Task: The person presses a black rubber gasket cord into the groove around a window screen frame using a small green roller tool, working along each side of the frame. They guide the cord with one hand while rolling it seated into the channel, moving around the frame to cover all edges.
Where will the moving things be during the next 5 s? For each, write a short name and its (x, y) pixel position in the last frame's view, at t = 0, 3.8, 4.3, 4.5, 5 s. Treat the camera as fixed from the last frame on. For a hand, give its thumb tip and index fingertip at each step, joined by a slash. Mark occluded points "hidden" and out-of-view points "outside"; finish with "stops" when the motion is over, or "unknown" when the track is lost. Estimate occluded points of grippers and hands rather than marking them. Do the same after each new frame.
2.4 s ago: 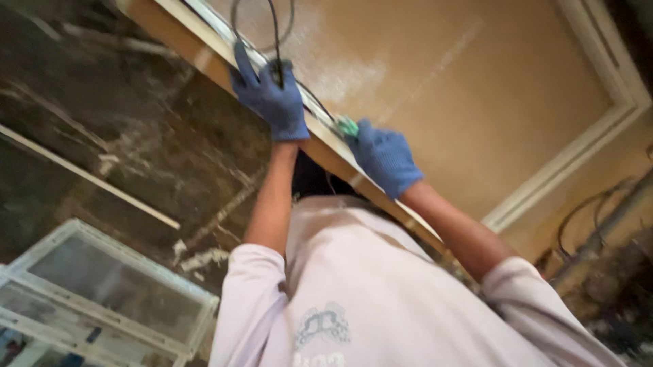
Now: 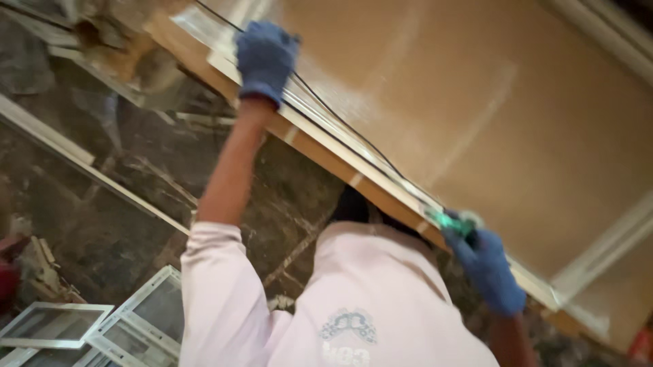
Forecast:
green two-wheeled spline roller: (454, 223) (393, 167) (359, 140) (346, 130) (327, 113)
black rubber gasket cord: (302, 82) (286, 94) (276, 87) (269, 77) (250, 59)
left hand: (296, 27)/(277, 35) (223, 42)/(216, 40) (228, 40)/(225, 45) (225, 36)/(222, 38) (227, 35)/(222, 35)
right hand: (447, 229)/(448, 218) (387, 171)/(394, 165) (359, 150)/(368, 144) (346, 139)/(356, 134) (320, 118)/(329, 111)

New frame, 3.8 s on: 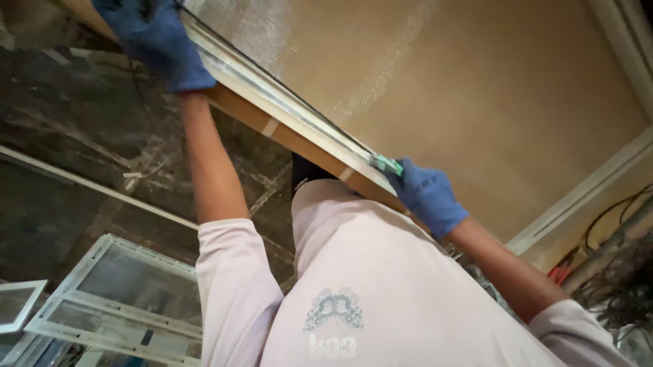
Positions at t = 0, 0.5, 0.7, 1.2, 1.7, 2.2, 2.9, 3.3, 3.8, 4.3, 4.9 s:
green two-wheeled spline roller: (389, 165) (353, 135) (337, 123) (316, 104) (300, 91) (317, 92) (264, 64) (251, 56) (240, 41) (247, 45) (342, 121)
black rubber gasket cord: (255, 67) (241, 59) (233, 48) (202, 20) (195, 14) (202, 8) (173, 4) outside (186, 13) outside outside
left hand: outside outside outside outside outside outside outside (154, 11)/outside (159, 14)/outside (148, 2)/outside outside
right hand: (382, 170)/(389, 163) (353, 148)/(362, 140) (338, 135)/(349, 128) (309, 112)/(319, 101) (296, 103)/(313, 99) (317, 104)/(334, 101) (267, 77)/(282, 71) (242, 63)/(258, 56) (244, 59)/(260, 50) (242, 58)/(256, 49) (343, 135)/(358, 131)

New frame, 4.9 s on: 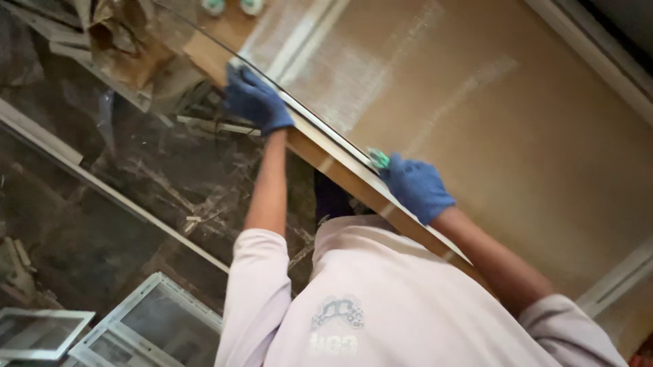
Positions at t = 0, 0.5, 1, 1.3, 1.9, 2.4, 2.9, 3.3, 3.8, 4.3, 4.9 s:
green two-wheeled spline roller: (381, 160) (514, 274) (580, 327) (587, 326) (576, 311) (522, 309) (467, 309) (392, 274) (292, 226) (265, 160) (314, 93)
black rubber gasket cord: (265, 79) (356, 84) (356, 84) (356, 84) (356, 84) (356, 84) (356, 84) (356, 84) (356, 84) (356, 84) (261, 75)
left hand: (240, 59)/(223, 55) (391, 203)/(375, 197) (430, 226)/(407, 226) (461, 249)/(436, 247) (452, 231)/(450, 247) (437, 209)/(434, 224) (438, 208)/(432, 221) (386, 268)/(398, 274) (289, 235)/(288, 224) (258, 158)/(258, 145) outside
right hand: (381, 171)/(394, 170) (517, 279)/(526, 279) (582, 335)/(592, 333) (585, 335)/(591, 328) (567, 329)/(571, 317) (515, 331)/(530, 313) (459, 328)/(474, 316) (397, 274)/(398, 263) (296, 242)/(285, 220) (264, 159)/(233, 150) (292, 86)/(299, 70)

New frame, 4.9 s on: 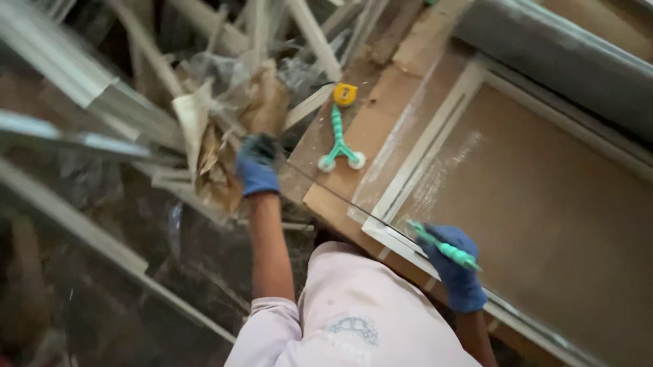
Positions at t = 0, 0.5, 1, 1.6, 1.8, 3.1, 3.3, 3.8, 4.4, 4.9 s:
green two-wheeled spline roller: (443, 247) (425, 258) (442, 279) (457, 248) (431, 246) (405, 259) (400, 255) (402, 248) (405, 237) (400, 237)
black rubber gasket cord: (332, 191) (404, 148) (408, 150) (297, 208) (329, 224) (367, 250) (364, 250) (363, 251) (364, 253) (364, 258)
left hand: (250, 126)/(252, 127) (483, 64)/(492, 62) (508, 62)/(504, 65) (237, 128)/(225, 101) (345, 198)/(353, 180) (366, 241)/(377, 229) (361, 241)/(374, 233) stops
right hand: (419, 240)/(426, 228) (407, 242)/(417, 234) (427, 264)/(429, 256) (447, 237)/(452, 233) (426, 242)/(432, 233) (401, 265)/(401, 257) (396, 260)/(396, 255) (400, 254)/(404, 249) (403, 245)/(402, 247) (398, 244)/(401, 244)

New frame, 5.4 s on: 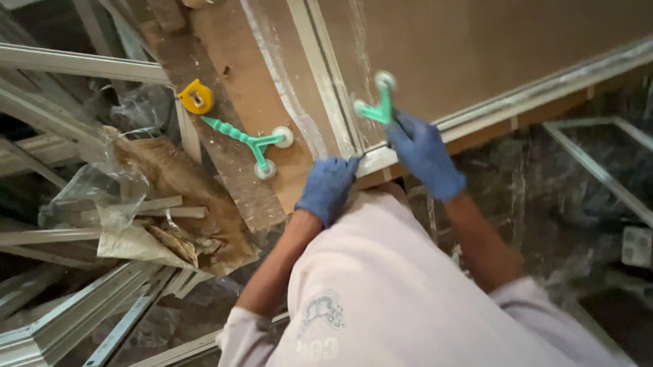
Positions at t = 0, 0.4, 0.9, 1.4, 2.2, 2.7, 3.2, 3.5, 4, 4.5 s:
green two-wheeled spline roller: (385, 115) (383, 187) (394, 212) (396, 163) (372, 176) (390, 167) (392, 167) (402, 165) (390, 185) (394, 168)
black rubber gasket cord: (362, 154) (361, 157) (345, 177) (333, 194) (336, 196) (329, 195) (331, 192) (322, 182) (306, 99) (347, 88)
left hand: (351, 178)/(353, 161) (349, 174)/(354, 161) (345, 188)/(349, 201) (297, 216)/(308, 240) (295, 218)/(301, 225) (296, 219)/(294, 223) (298, 221)/(296, 223) (256, 216)/(253, 214) (344, 139)/(324, 162) (370, 120)/(358, 119)
right hand: (386, 124)/(385, 126) (395, 180)/(387, 179) (380, 205)/(365, 190) (383, 162)/(378, 148) (372, 166)/(376, 159) (375, 162)/(376, 152) (377, 163)/(376, 149) (381, 159)/(382, 147) (379, 172)/(379, 155) (371, 166)/(376, 161)

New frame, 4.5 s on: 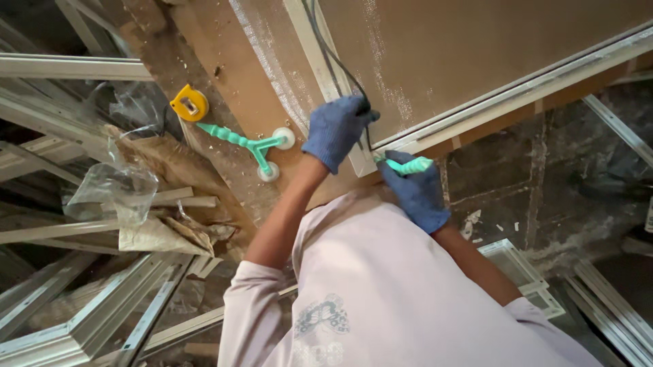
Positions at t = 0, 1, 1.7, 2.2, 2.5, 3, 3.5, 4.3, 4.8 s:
green two-wheeled spline roller: (404, 167) (398, 169) (390, 162) (385, 154) (392, 154) (384, 154) (390, 155) (393, 150) (388, 157)
black rubber gasket cord: (352, 80) (337, 76) (332, 75) (330, 74) (360, 88) (358, 46) (362, 34) (376, 47) (376, 47)
left hand: (377, 115)/(365, 113) (371, 107)/(361, 106) (369, 106)/(361, 105) (368, 105)/(360, 105) (370, 73)/(358, 70) (364, 62)/(354, 57) (367, 47)/(351, 26) (326, 114)/(315, 107) (323, 125)/(323, 119)
right hand: (379, 166)/(384, 159) (376, 158)/(382, 160) (372, 156)/(376, 158) (368, 148)/(374, 155) (370, 151)/(373, 153) stops

